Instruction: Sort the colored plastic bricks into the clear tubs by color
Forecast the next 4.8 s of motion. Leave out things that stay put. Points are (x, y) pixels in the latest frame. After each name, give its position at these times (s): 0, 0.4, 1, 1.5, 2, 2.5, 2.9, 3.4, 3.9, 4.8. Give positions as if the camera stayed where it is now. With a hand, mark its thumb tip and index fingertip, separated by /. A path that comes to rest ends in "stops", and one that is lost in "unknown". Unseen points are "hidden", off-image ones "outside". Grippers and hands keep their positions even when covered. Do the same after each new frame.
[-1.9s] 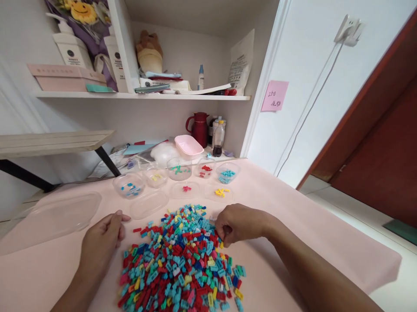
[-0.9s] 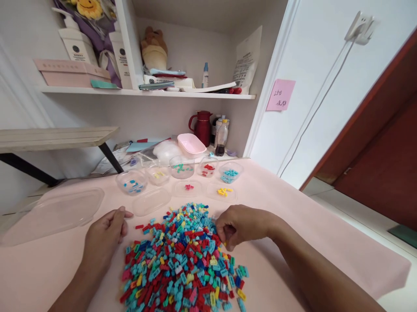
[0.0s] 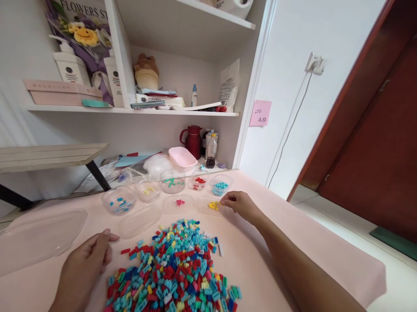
right hand: (221, 203)/(223, 207) (234, 192)/(232, 188) (231, 197)/(228, 192) (247, 185)/(240, 180) (204, 212)/(192, 211) (182, 227)/(174, 224) (187, 236)/(173, 237) (212, 230)/(205, 227) (208, 230)/(203, 231) (211, 203)/(206, 203)

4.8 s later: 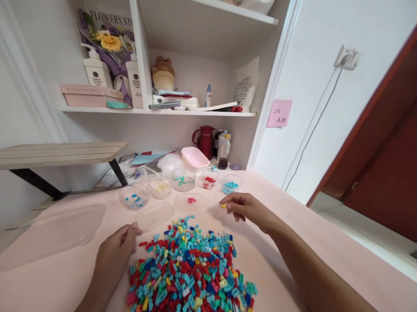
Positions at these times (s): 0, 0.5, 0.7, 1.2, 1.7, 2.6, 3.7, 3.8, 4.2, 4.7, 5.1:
right hand: (228, 205)/(222, 204) (219, 234)/(208, 233) (216, 234)/(209, 238) (221, 235)/(213, 232) (218, 239)/(209, 240) (225, 243)/(217, 237) (225, 241)/(215, 231) (224, 239)/(215, 231) (227, 235)/(212, 225) (223, 237)/(218, 233) (222, 227)/(216, 228)

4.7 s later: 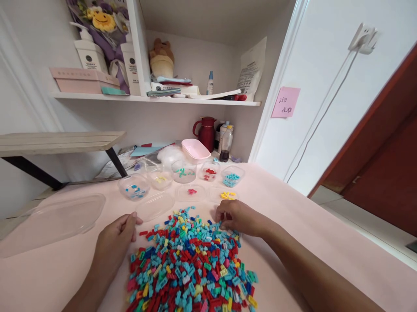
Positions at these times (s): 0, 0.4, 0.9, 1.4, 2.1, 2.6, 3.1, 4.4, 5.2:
small light blue brick: hidden hidden hidden (217, 223) (227, 176) hidden hidden hidden hidden
right hand: (224, 227)/(218, 224) (223, 218)/(216, 219) (223, 219)/(213, 220) (223, 225)/(215, 224) (234, 181)/(228, 181) (235, 161)/(229, 162) (222, 208)/(217, 210) (225, 224)/(216, 224) (223, 220)/(212, 219)

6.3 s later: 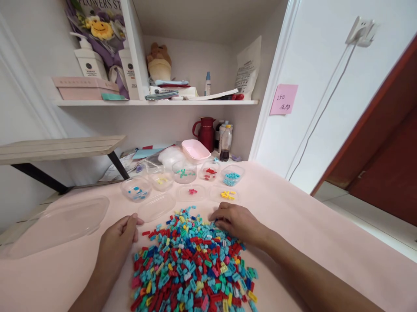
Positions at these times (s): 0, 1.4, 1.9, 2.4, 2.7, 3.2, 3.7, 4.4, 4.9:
small light blue brick: hidden (213, 219) (234, 167) hidden hidden hidden hidden hidden hidden
right hand: (219, 224)/(211, 223) (218, 220)/(213, 219) (237, 165)/(235, 161) (224, 198)/(219, 202) (227, 210)/(221, 212) (216, 213)/(208, 213) (190, 209)/(185, 205) (211, 209)/(202, 213) (238, 237)/(228, 232)

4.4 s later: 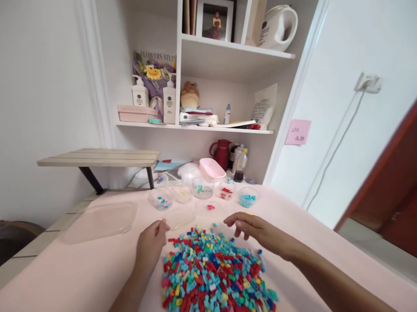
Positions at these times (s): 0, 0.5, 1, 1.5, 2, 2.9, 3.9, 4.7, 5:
small light blue brick: hidden hidden hidden hidden hidden hidden hidden (223, 202) (231, 181)
right hand: (237, 223)/(226, 226) (259, 256)/(248, 249) (236, 294)/(218, 254) (230, 264)/(214, 240) (223, 232)/(213, 232) (227, 246)/(225, 244) (223, 256)/(216, 256) (226, 204)/(225, 205) (233, 185)/(231, 185)

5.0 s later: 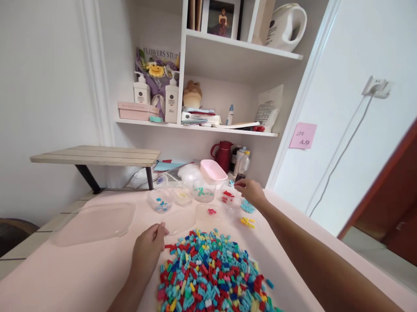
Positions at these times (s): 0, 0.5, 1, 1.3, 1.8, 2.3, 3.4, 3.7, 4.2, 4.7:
right hand: (236, 188)/(234, 188) (246, 185)/(241, 185) (248, 226)/(242, 226) (230, 246)/(221, 241) (223, 257)/(213, 257) (226, 264)/(219, 262) (240, 226)/(234, 225) (240, 224)/(235, 226) (239, 223)/(229, 226) (246, 169)/(239, 172)

